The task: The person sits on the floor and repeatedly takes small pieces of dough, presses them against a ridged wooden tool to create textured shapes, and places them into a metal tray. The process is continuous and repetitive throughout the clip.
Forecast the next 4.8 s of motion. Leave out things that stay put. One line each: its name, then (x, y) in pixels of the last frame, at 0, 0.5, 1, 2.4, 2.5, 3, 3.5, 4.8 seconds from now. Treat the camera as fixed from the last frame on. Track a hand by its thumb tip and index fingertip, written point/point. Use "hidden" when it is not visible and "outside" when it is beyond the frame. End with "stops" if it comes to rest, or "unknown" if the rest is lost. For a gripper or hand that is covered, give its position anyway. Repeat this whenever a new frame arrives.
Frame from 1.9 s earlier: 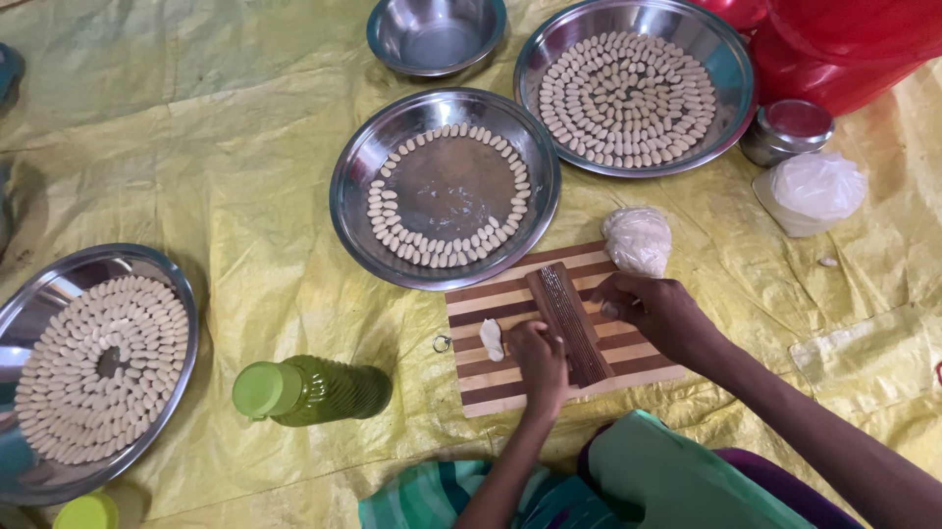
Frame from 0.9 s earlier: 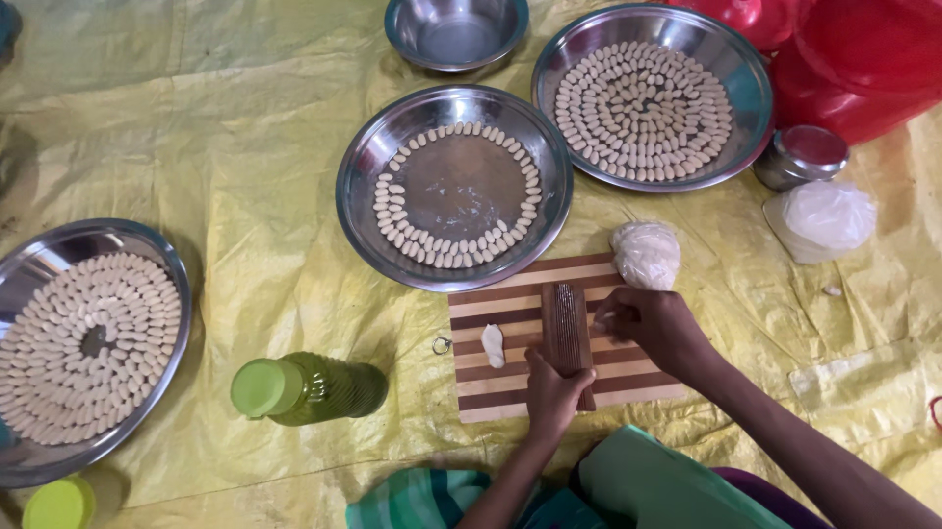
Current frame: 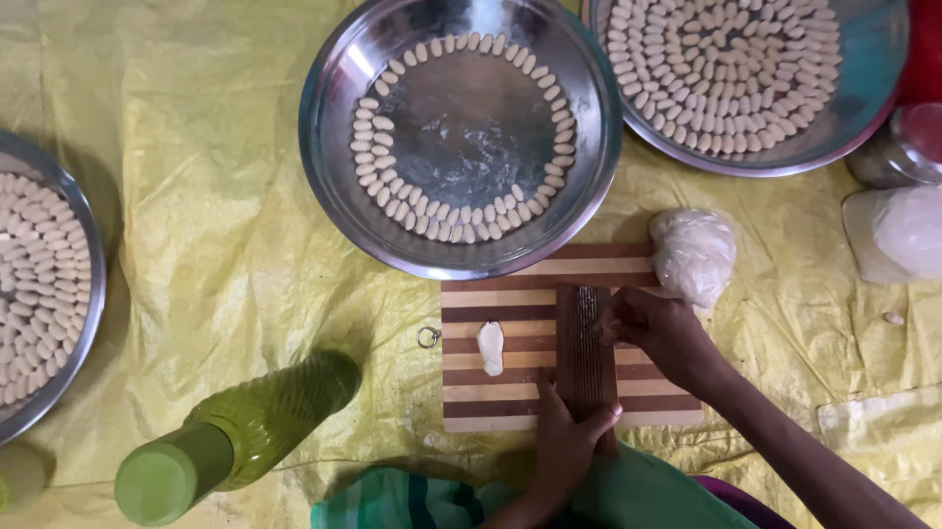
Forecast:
ridged wooden shaping tool: (587, 361) (586, 366) (586, 371) (587, 379) (586, 378) (591, 374) (606, 360) (595, 330)
elongated lump of dough: (490, 347) (490, 347) (490, 347) (490, 347) (490, 347) (490, 347) (490, 347) (559, 401)
small dough piece: (608, 322) (603, 331) (595, 353) (579, 324) (578, 325) (569, 252) (531, 204) hidden
left hand: (615, 403)/(566, 368) (614, 406)/(571, 379) (613, 411)/(577, 391) (612, 424)/(575, 402) (612, 421)/(574, 400) (625, 432)/(563, 403) (641, 434)/(580, 396) (565, 375)/(558, 318)
right hand: (609, 324)/(607, 323) (605, 331)/(600, 326) (595, 353)/(593, 345) (593, 333)/(586, 314) (590, 327)/(584, 314) (587, 246)/(587, 245) (540, 200)/(541, 196) (583, 410)/(556, 370)

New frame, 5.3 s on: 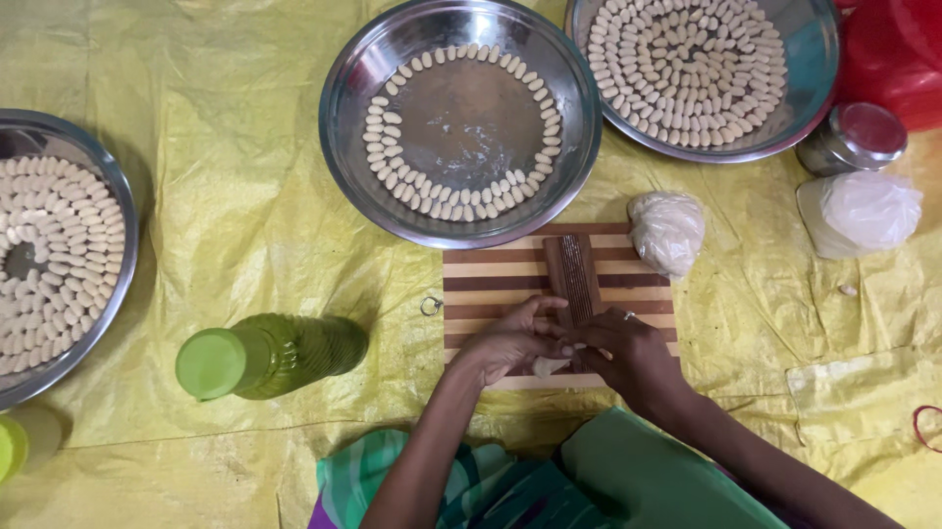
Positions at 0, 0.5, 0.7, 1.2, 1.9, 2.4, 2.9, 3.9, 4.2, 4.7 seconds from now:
ridged wooden shaping tool: (577, 297) (577, 297) (577, 297) (577, 297) (577, 297) (576, 297) (575, 296) (591, 317) stops
elongated lump of dough: (551, 363) (552, 348) (549, 353) (549, 328) (520, 313) (501, 304) stops
small dough piece: hidden hidden hidden (588, 338) (607, 327) (625, 318) (623, 318) (612, 304) (612, 299) (605, 307)
left hand: (566, 354)/(565, 304) (563, 345)/(563, 311) (567, 345)/(569, 311) (571, 342)/(565, 299) (514, 302)/(518, 284) (603, 334)/(590, 288) (581, 354)/(543, 301) (602, 352)/(594, 344) stops
right hand: (579, 356)/(568, 336) (589, 349)/(569, 326) (578, 358)/(562, 330) (576, 344)/(578, 333) (614, 328)/(613, 314) (625, 318)/(623, 304) (625, 317)/(619, 304) (619, 307)/(609, 302) (615, 301)/(607, 298) (608, 306)/(606, 299)

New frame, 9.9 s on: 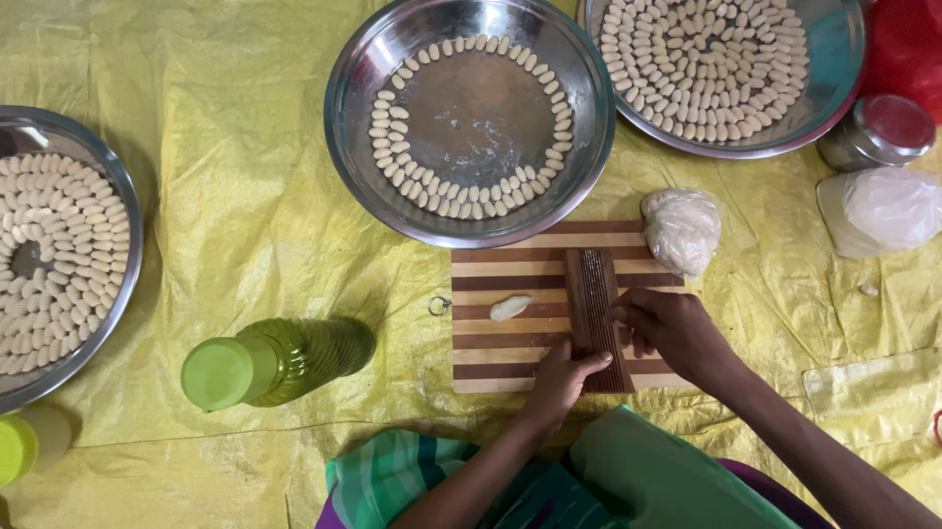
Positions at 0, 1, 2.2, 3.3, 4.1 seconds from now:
small dough piece: (618, 313) (617, 314) (589, 300) (575, 236) (542, 198)
left hand: (609, 352)/(602, 348) (608, 362)/(606, 354) (608, 374)/(596, 372) (613, 389)/(590, 384) (613, 387)/(587, 382)
right hand: (624, 314)/(617, 316) (621, 317)/(616, 294) (587, 301)/(599, 271) (589, 230)/(591, 231) (551, 193)/(546, 194)

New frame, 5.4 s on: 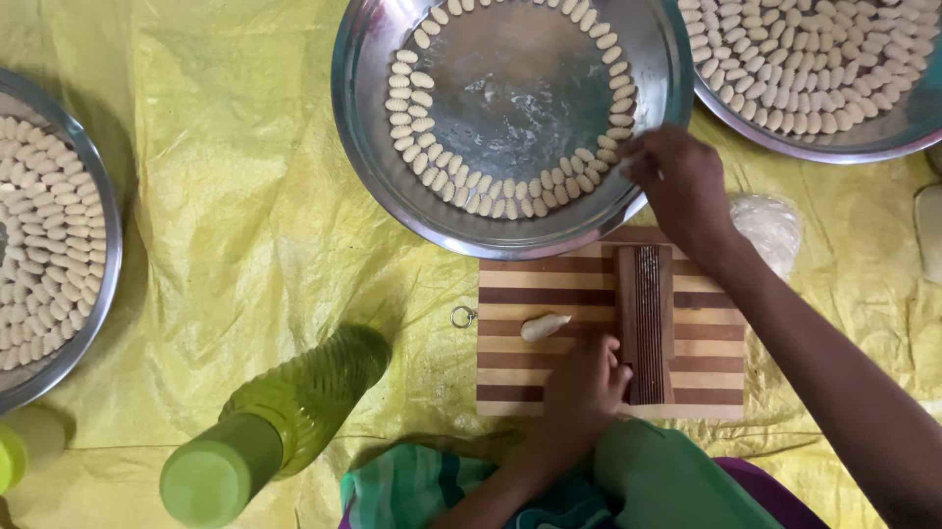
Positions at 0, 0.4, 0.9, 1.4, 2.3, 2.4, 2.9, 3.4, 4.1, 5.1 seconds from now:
ridged wooden shaping tool: (645, 325) (667, 337) (667, 337) (667, 337) (641, 315) (632, 309) (630, 339) (644, 346) stops
elongated lump of dough: (543, 326) (566, 315) (618, 403) (619, 383) (558, 336) stops
small dough piece: hidden hidden hidden (657, 380) (705, 335) (705, 340) (710, 333) (684, 333) (684, 321) (690, 320)
left hand: (624, 369)/(611, 344) (570, 317)/(563, 303) (634, 372)/(635, 350) (628, 365)/(631, 354) (656, 376)/(654, 350) (628, 360)/(641, 328) (651, 372)/(586, 308) (634, 368)/(621, 352) (644, 372)/(636, 351) (643, 375)/(633, 355)
right hand: (632, 169)/(629, 158) (657, 318)/(645, 295) (653, 398)/(640, 373) (663, 389)/(655, 375) (713, 340)/(712, 324) (716, 342)/(714, 330) (713, 338)/(711, 341) (693, 337)/(687, 320) (688, 322)/(683, 309) (689, 322)/(685, 312)

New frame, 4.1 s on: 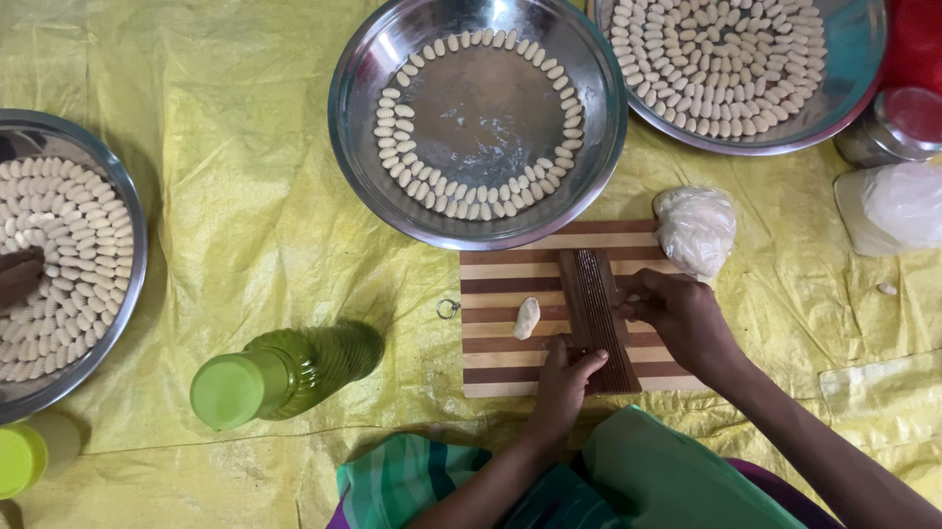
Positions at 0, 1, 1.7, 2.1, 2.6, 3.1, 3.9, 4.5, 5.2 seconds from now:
small dough piece: (627, 304) (632, 303) (611, 322) (609, 323) (613, 329) (618, 317) (612, 312) (591, 331) (588, 306)
left hand: (600, 351)/(595, 340) (599, 352)/(592, 342) (599, 352)/(592, 342) (600, 351)/(591, 343) (599, 353)/(593, 344) (600, 353)/(595, 344) (601, 358)/(590, 350) (596, 360)/(586, 351) (593, 368)/(581, 359)
right hand: (630, 304)/(625, 295) (631, 304)/(627, 298) (620, 315)/(615, 310) (619, 322)/(613, 320) (620, 322)/(615, 314) (625, 320)/(620, 304) (613, 314)/(611, 299) (591, 336)/(593, 314) (584, 301)/(598, 277)

